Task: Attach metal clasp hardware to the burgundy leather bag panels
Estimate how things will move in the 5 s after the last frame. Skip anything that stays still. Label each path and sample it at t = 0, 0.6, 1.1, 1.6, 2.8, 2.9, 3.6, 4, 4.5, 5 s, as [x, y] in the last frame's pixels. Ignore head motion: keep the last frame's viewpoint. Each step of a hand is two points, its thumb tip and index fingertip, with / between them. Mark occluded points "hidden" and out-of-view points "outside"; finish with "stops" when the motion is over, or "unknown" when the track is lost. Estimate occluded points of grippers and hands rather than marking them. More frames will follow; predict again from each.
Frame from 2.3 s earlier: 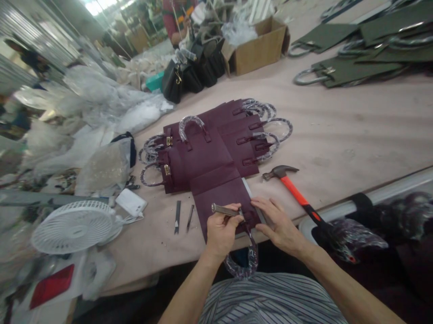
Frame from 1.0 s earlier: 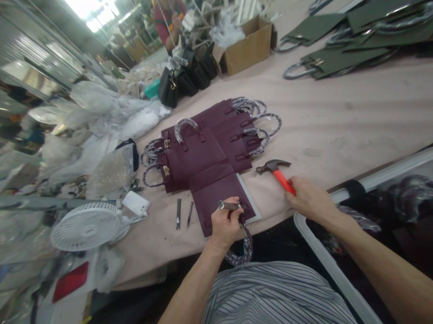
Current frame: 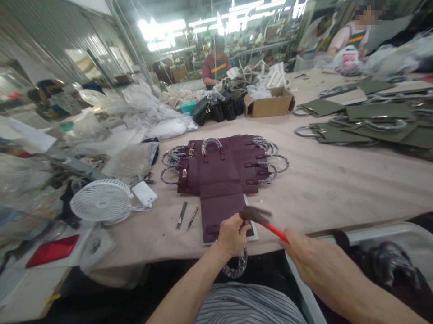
claw hammer with orange and black handle: hidden [283, 207] [291, 220] stops
two-pronged metal punch: [244, 222] [242, 219] [180, 202] [167, 225] stops
flat dark metal chisel: [182, 215] [182, 215] [182, 215] [182, 215] [182, 215] [182, 215] [182, 215] [182, 208] [187, 217] [204, 219]
left hand: [245, 224]/[250, 224] [244, 224]/[247, 220] [190, 208]/[188, 214] [212, 231]/[212, 228] [205, 239]/[216, 236] [204, 237]/[214, 231] [183, 217]/[184, 214] [182, 219]/[182, 216] [194, 218]/[189, 217] [209, 223]/[206, 216]

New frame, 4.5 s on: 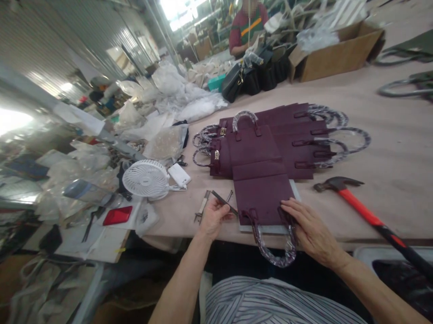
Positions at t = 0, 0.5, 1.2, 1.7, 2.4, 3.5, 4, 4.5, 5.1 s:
claw hammer with orange and black handle: [375, 221] [375, 221] [375, 221] [375, 221] [375, 221] [360, 225] [376, 209] [432, 226] [318, 207]
flat dark metal chisel: [224, 202] [243, 207] [251, 210] [252, 211] [255, 213] [260, 212] [264, 208] [264, 207] [261, 212]
left hand: [232, 204]/[225, 203] [249, 211]/[245, 203] [256, 211]/[257, 207] [258, 213]/[258, 208] [260, 214]/[261, 210] [261, 213]/[265, 210] stops
right hand: [296, 223]/[280, 206] [296, 224]/[280, 207] [296, 224]/[280, 208] [296, 224]/[280, 207] [304, 224]/[291, 204] [352, 219]/[354, 222] [351, 212]/[353, 226] [341, 235]/[351, 251] [298, 204]/[313, 211]

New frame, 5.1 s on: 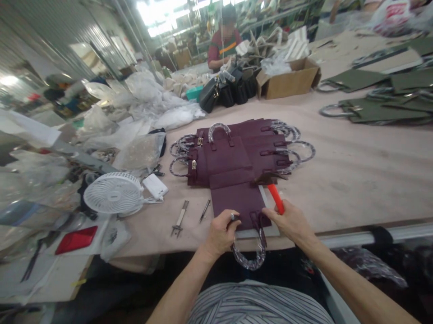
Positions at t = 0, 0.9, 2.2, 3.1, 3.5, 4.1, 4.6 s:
claw hammer with orange and black handle: [281, 209] [277, 211] [277, 211] [282, 224] [282, 231] [301, 209] [305, 219]
flat dark metal chisel: [235, 218] [236, 225] [234, 217] [238, 216] [241, 218] [242, 213] [230, 205]
left hand: [236, 220]/[239, 216] [235, 221]/[238, 219] [238, 218]/[241, 217] [241, 218]/[245, 216] [242, 218]/[245, 216] [242, 217]/[245, 214] [235, 208]/[236, 208]
right hand: [266, 208]/[278, 213] [263, 209]/[272, 214] [263, 209]/[272, 213] [286, 230]/[297, 239] [300, 232]/[308, 243] [293, 208]/[301, 220] [253, 207]/[253, 194]

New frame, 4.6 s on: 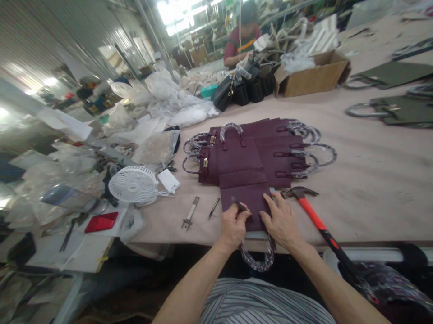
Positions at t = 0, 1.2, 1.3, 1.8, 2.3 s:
flat dark metal chisel: [239, 204] [203, 212] stops
thin round metal punch: [214, 207] [219, 201] [234, 206] [240, 209] [245, 210]
left hand: [244, 208]/[245, 208] [220, 197]/[217, 196] [233, 202]/[230, 198] [241, 207]/[242, 208] [247, 211]/[251, 214]
right hand: [262, 209]/[264, 195] [262, 210]/[264, 195] [262, 210]/[263, 195] [263, 211]/[264, 196] [306, 217]/[311, 212]

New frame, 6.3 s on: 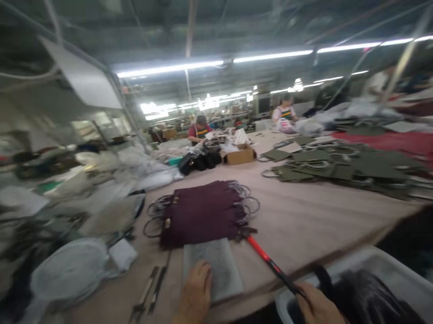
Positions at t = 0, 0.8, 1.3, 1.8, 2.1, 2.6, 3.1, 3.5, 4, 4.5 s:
claw hammer with orange and black handle: [269, 261] [260, 254] stops
two-pronged metal punch: [145, 293] [145, 293] [145, 293] [145, 293] [145, 293] [145, 279] [145, 277] [166, 271] [169, 280] [171, 278]
burgundy leather bag panel with handles: [200, 221] [186, 217] [159, 217] [168, 235] [177, 230] [172, 229] [170, 227] [176, 224] [179, 222] [183, 220]
left hand: [206, 277]/[212, 272] [198, 279]/[202, 267] [174, 234]/[159, 215] [184, 251]/[188, 247] [192, 261]/[189, 260] [142, 287]/[140, 284] [148, 284]/[144, 285] [174, 269]/[173, 269] [177, 274]/[177, 272] [179, 273]/[178, 269]
right hand: [283, 281]/[277, 276] [239, 198]/[242, 206] unknown

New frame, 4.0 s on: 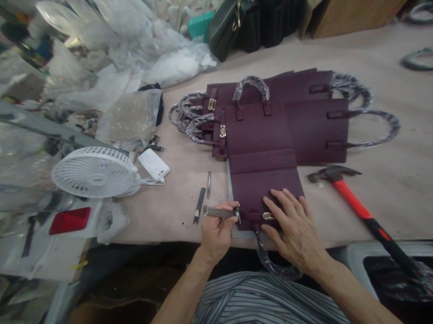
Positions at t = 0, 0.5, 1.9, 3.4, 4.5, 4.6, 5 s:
two-pronged metal punch: [221, 212] [223, 212] [222, 214] [219, 220] [233, 208] [232, 212] [227, 212]
left hand: [234, 216]/[232, 211] [237, 215]/[235, 210] [239, 216]/[237, 213] [235, 223]/[233, 219] [244, 216]/[244, 213] [243, 218]/[244, 215] [244, 219]/[244, 216]
right hand: [266, 221]/[263, 199] [266, 221]/[263, 199] [266, 221]/[265, 200] [268, 219]/[265, 201] [253, 201]/[260, 195] [255, 201]/[261, 194] [319, 198]/[318, 192]

